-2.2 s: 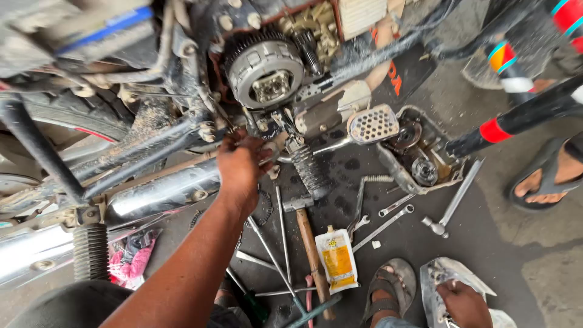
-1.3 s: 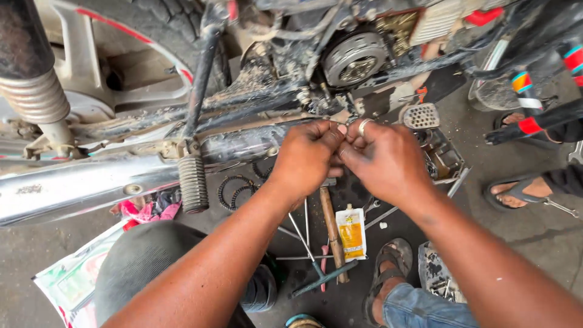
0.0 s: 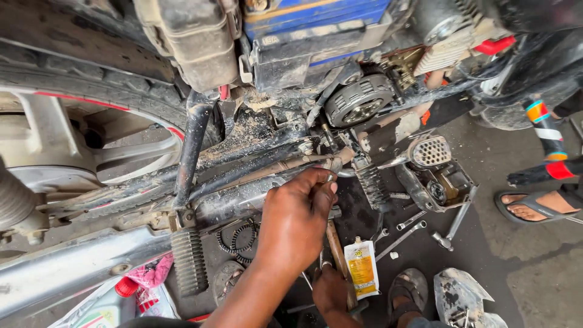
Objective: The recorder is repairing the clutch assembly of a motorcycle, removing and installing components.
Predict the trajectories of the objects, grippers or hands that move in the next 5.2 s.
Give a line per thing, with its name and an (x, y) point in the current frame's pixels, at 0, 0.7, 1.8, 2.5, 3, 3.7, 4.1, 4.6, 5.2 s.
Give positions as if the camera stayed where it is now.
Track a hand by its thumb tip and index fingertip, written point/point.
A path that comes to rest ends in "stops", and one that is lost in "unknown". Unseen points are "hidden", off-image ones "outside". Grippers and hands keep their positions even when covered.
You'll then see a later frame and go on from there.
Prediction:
steel T-handle socket wrench: (322, 258) (360, 285) (427, 318) (451, 284) (392, 300) (396, 281) (386, 259) (380, 256) (371, 273)
green-handled T socket wrench: (308, 281) (308, 281) outside (323, 281) stops
small metal bolt: (330, 178) hidden hidden hidden (340, 195) hidden hidden hidden hidden
left hand: (331, 185)/(329, 180) (329, 240)/(327, 231) outside (355, 301)/(363, 299) (333, 188)/(345, 190) (357, 186)/(368, 192) (360, 177)/(359, 179) (356, 177)/(359, 177) (328, 201)/(327, 202)
right hand: (316, 269)/(321, 272) (353, 326)/outside outside (427, 302)/(425, 296) outside/(404, 317) (407, 313)/(393, 293) (397, 296)/(382, 278) (382, 284)/(372, 268) (368, 297)/(366, 287)

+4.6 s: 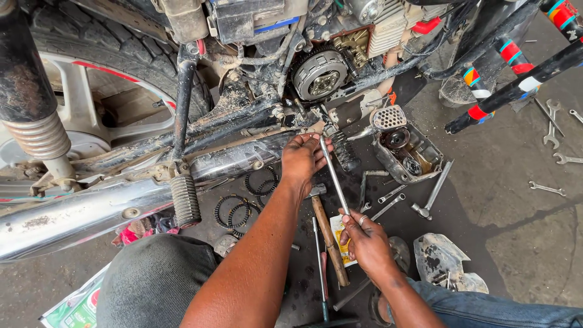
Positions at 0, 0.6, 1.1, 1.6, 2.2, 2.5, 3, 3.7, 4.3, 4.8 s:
steel T-handle socket wrench: (343, 199) (347, 225) (305, 219) stops
left hand: (316, 135)/(319, 136) (302, 164)/(302, 166) (309, 172)/(306, 171) (316, 173)/(313, 173) (308, 132)/(308, 131) (308, 102)/(294, 102) (302, 90)/(289, 87) (308, 103)/(286, 84) (311, 97)/(301, 79) (310, 97)/(299, 77)
right hand: (344, 218)/(338, 211) (345, 246)/(344, 240) (323, 185)/(324, 183) (300, 144)/(300, 143) (327, 162)/(323, 160) (331, 165)/(326, 162) (333, 170)/(327, 165) (323, 121)/(317, 117) (321, 100)/(317, 95) (325, 101)/(318, 96)

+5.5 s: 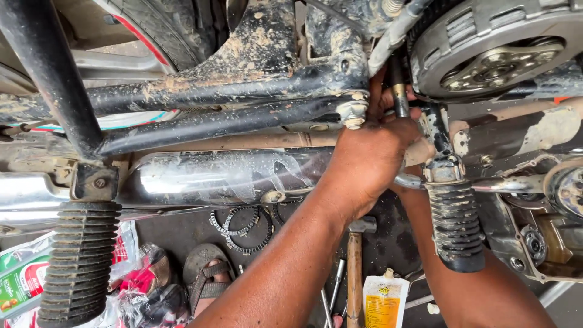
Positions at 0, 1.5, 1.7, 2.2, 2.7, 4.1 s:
small metal bolt: hidden (515, 111) (473, 91) hidden hidden hidden
left hand: (417, 126)/(414, 85) (424, 96)/(417, 86) (430, 88)/(426, 75) (451, 87)/(452, 77) (447, 105)/(461, 96) (486, 81)/(471, 58)
right hand: (408, 124)/(394, 111) (532, 115)/(532, 107) (486, 98)/(487, 93) (473, 83)/(480, 81) (478, 91)/(469, 87) (484, 70)/(486, 70)

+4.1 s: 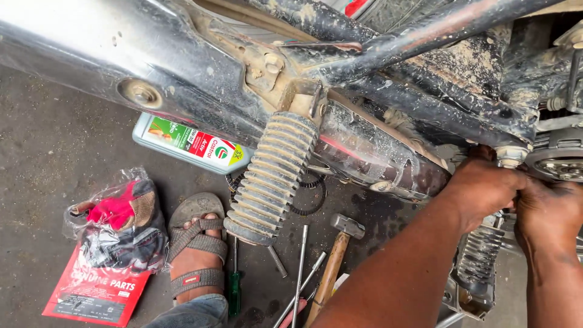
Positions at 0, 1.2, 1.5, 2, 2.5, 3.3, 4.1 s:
left hand: (530, 184)/(516, 164) (511, 183)/(507, 170) (508, 186)/(505, 170) (510, 182)/(505, 168) (508, 181)/(501, 164) (505, 186)/(494, 167) (498, 181)/(487, 165)
right hand: (516, 175)/(516, 176) (499, 177)/(502, 177) (501, 178)/(503, 177) (496, 182)/(497, 179) (498, 183)/(501, 180) (501, 183)/(503, 176) (494, 177)/(500, 174)

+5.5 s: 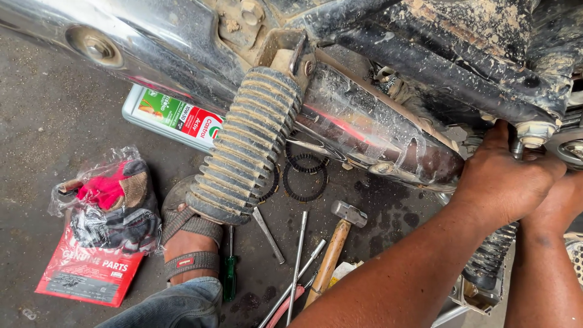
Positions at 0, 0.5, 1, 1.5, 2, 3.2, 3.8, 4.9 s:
left hand: (561, 161)/(506, 118) (556, 162)/(500, 122) (557, 160)/(526, 133) (560, 157)/(499, 123) (559, 159)/(508, 126) (520, 151)/(499, 143) (521, 158)/(515, 152) (569, 160)/(524, 145)
right hand: (531, 165)/(531, 170) (525, 163)/(526, 168) (521, 154)/(529, 150) (523, 157)/(527, 163) (526, 158)/(529, 157) (499, 160)/(502, 160) (504, 162)/(517, 161) unknown

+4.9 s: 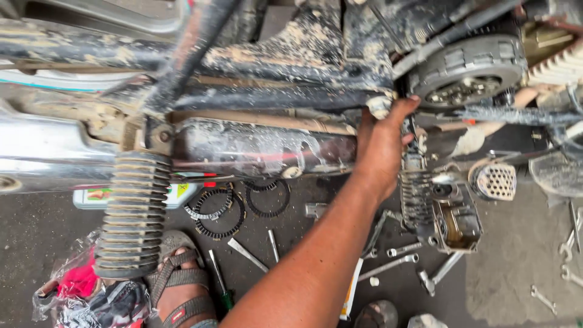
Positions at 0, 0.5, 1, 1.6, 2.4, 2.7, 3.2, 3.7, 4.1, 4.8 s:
steel T-handle socket wrench: (273, 246) hidden hidden (428, 200) (434, 176) (438, 187) (433, 190) (437, 191) (435, 203) (437, 202)
left hand: (412, 99)/(394, 95) (407, 83)/(366, 105) (401, 65)/(383, 77) (403, 57)/(381, 70) (389, 66)/(361, 87) (394, 67)/(365, 89) (396, 69)/(364, 87) (400, 66)/(371, 79) (427, 108)/(372, 95) (428, 110)/(396, 110)

